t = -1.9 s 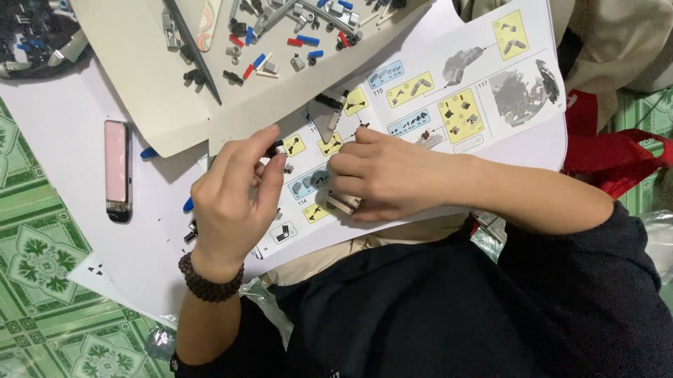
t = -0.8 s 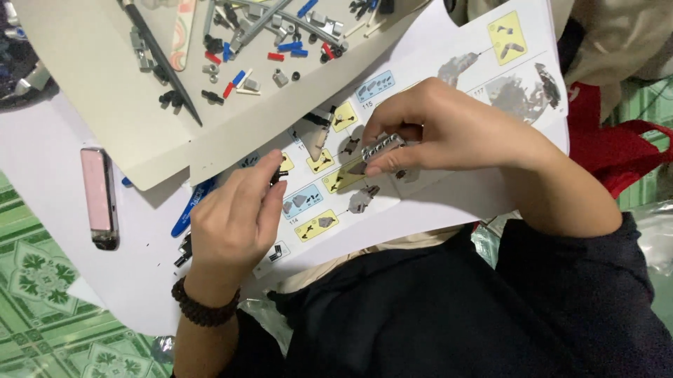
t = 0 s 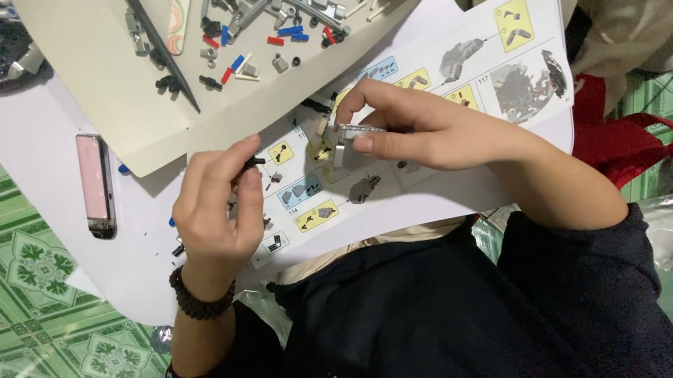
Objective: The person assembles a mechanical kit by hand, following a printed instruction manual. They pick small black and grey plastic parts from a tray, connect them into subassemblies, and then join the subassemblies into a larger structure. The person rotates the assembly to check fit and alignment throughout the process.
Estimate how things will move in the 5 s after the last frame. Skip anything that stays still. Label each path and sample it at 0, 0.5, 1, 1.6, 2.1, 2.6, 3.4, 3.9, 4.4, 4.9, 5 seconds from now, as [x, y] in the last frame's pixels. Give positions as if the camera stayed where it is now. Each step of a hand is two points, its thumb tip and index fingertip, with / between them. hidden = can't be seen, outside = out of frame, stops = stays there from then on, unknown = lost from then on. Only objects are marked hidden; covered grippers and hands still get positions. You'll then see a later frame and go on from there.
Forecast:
small black connector piece: [253, 163] [267, 176] [275, 181] [312, 193] [287, 182] [328, 195] [325, 196] [324, 195] [316, 183] stops
silver-grey wedge plate subassembly: [348, 145] [326, 170] [313, 179] [322, 189] [308, 180] [307, 191] [311, 193] [309, 192] [308, 177] stops
left hand: [250, 171]/[253, 142] [267, 187]/[249, 172] [273, 195]/[257, 181] [312, 204]/[304, 189] [287, 198]/[269, 191] [338, 212]/[313, 214] [318, 215]/[308, 207] [325, 204]/[305, 199] [314, 190]/[299, 199] [315, 188]/[299, 197] [314, 189]/[299, 189]
right hand: [362, 146]/[344, 132] [338, 176]/[309, 158] [338, 186]/[322, 162] [320, 203]/[315, 194] [336, 189]/[319, 159] [337, 213]/[318, 168] [343, 208]/[307, 171] [343, 205]/[303, 174] [327, 199]/[298, 161] [324, 204]/[301, 162] [323, 206]/[301, 161]

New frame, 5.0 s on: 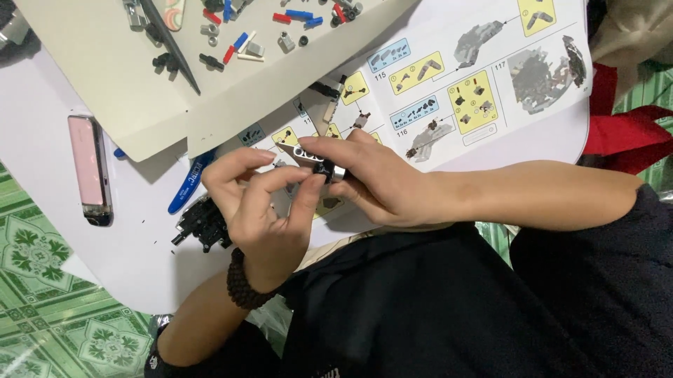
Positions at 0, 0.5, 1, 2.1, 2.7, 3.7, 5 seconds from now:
small black connector piece: [323, 170] [319, 164] [311, 154] [324, 154] [329, 193] [318, 185] [315, 178]
silver-grey wedge plate subassembly: [312, 162] [314, 154] [308, 145] [311, 149] [331, 190] [325, 190] [315, 170]
left hand: [322, 173]/[306, 174] [313, 171]/[299, 160] [307, 167]/[300, 150] [310, 172]/[312, 155] [337, 212]/[336, 164] [334, 211]/[337, 191] [310, 184]/[296, 165]
right hand: [331, 193]/[310, 143] [325, 190]/[310, 137] [319, 179]/[304, 126] [343, 158]/[304, 128] [339, 179]/[307, 180] [336, 178]/[321, 195] [331, 175]/[321, 149]

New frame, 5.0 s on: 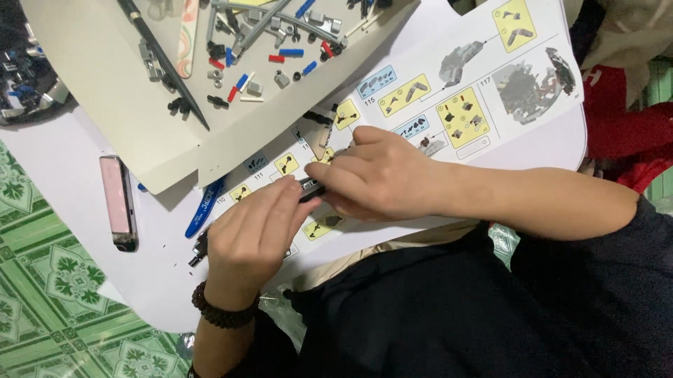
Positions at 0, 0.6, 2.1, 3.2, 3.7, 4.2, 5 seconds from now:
small black connector piece: [311, 194] [315, 197] hidden [277, 219] [303, 200] [304, 202] [309, 218]
silver-grey wedge plate subassembly: [310, 187] [313, 192] [278, 221] [287, 220] [311, 201] [311, 204] [317, 219]
left hand: [308, 200]/[292, 184] [306, 203]/[302, 187] [267, 190]/[276, 187] [278, 189]/[286, 185] [293, 182]/[295, 174] [297, 185]/[300, 177] [306, 195]/[293, 158]
right hand: [327, 191]/[314, 167] [332, 194]/[323, 180] [344, 199]/[319, 193] [341, 187]/[311, 176] [327, 192]/[332, 180] [332, 200]/[333, 178] [343, 216]/[325, 204]

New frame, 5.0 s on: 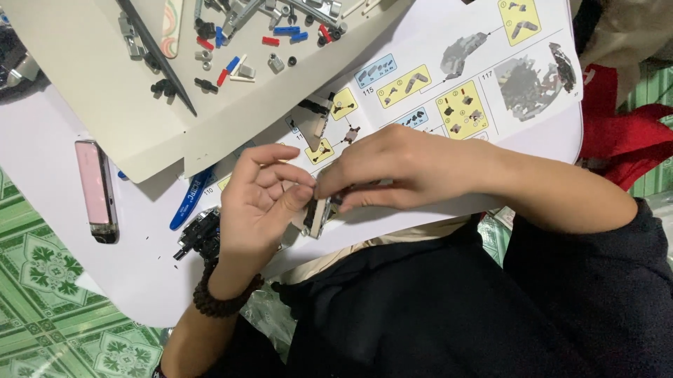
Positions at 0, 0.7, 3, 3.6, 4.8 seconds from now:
silver-grey wedge plate subassembly: [319, 215] [307, 210] [134, 263] [162, 255] [259, 280]
large black brick assembly: [201, 235] [201, 235] [201, 235] [201, 235] [296, 225]
left hand: [307, 190]/[294, 152] [318, 188]/[321, 207] [123, 268]/[152, 252] [153, 265]/[184, 261] [262, 288]/[268, 277]
right hand: [346, 212]/[328, 200] [349, 216]/[334, 214] [523, 290]/[470, 247] [239, 252]/[200, 191] [315, 247]/[284, 197]

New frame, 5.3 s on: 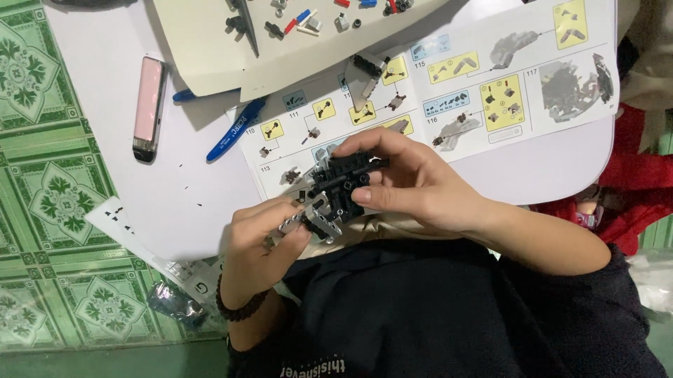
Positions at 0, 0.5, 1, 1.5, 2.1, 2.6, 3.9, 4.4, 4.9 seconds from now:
silver-grey wedge plate subassembly: [309, 223] [311, 225] [297, 215] [306, 207] [335, 206] [341, 211] [348, 204] stops
large black brick assembly: [343, 185] [343, 193] [394, 137] [492, 99] [414, 157] [405, 164] [395, 174] [425, 153] [481, 132]
left hand: [306, 230]/[311, 224] [309, 230]/[318, 225] [293, 224]/[302, 205] [307, 218]/[296, 177] [340, 214]/[335, 176] [345, 219]/[338, 194] [339, 199]/[338, 168] [333, 200]/[335, 169] [335, 203]/[331, 168]
right hand: [361, 204]/[338, 156] [362, 210]/[336, 164] [398, 160]/[394, 104] [522, 109]/[515, 71] [430, 165]/[418, 132] [422, 169]/[413, 135] [406, 179]/[390, 154] [433, 162]/[421, 131] [496, 144]/[496, 110]

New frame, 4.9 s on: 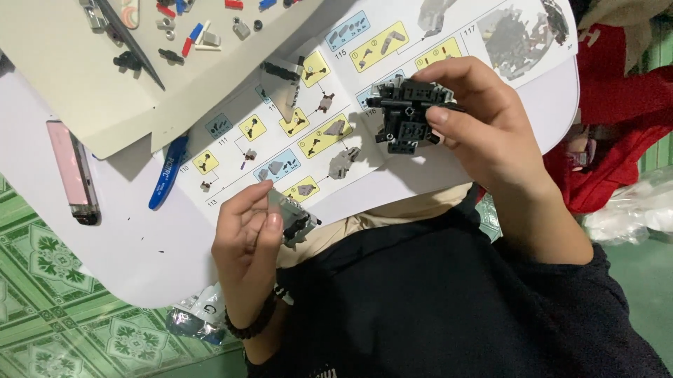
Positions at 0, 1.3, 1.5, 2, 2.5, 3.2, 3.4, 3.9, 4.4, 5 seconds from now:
silver-grey wedge plate subassembly: [293, 220] [320, 201] [321, 204] [321, 204] [320, 206] [314, 238] [317, 240] [313, 233] [307, 230] [309, 224]
large black brick assembly: [410, 113] [354, 172] [353, 173] [348, 174] [349, 175] [339, 213] [341, 211] [345, 208] [347, 210] [344, 205]
left hand: [277, 222]/[266, 184] [330, 227]/[301, 168] [329, 229]/[306, 174] [327, 232]/[305, 183] [327, 229]/[304, 178] [317, 269]/[297, 217] [323, 274]/[301, 217] [316, 260]/[300, 210] [309, 251]/[291, 210] [311, 244]/[295, 206]
right hand: [435, 119]/[426, 80] [376, 171]/[356, 143] [376, 169]/[355, 142] [369, 172]/[349, 145] [367, 175]/[347, 148] [355, 223]/[334, 186] [358, 221]/[337, 184] [362, 212]/[341, 176] [364, 218]/[348, 180] [363, 220]/[347, 178]

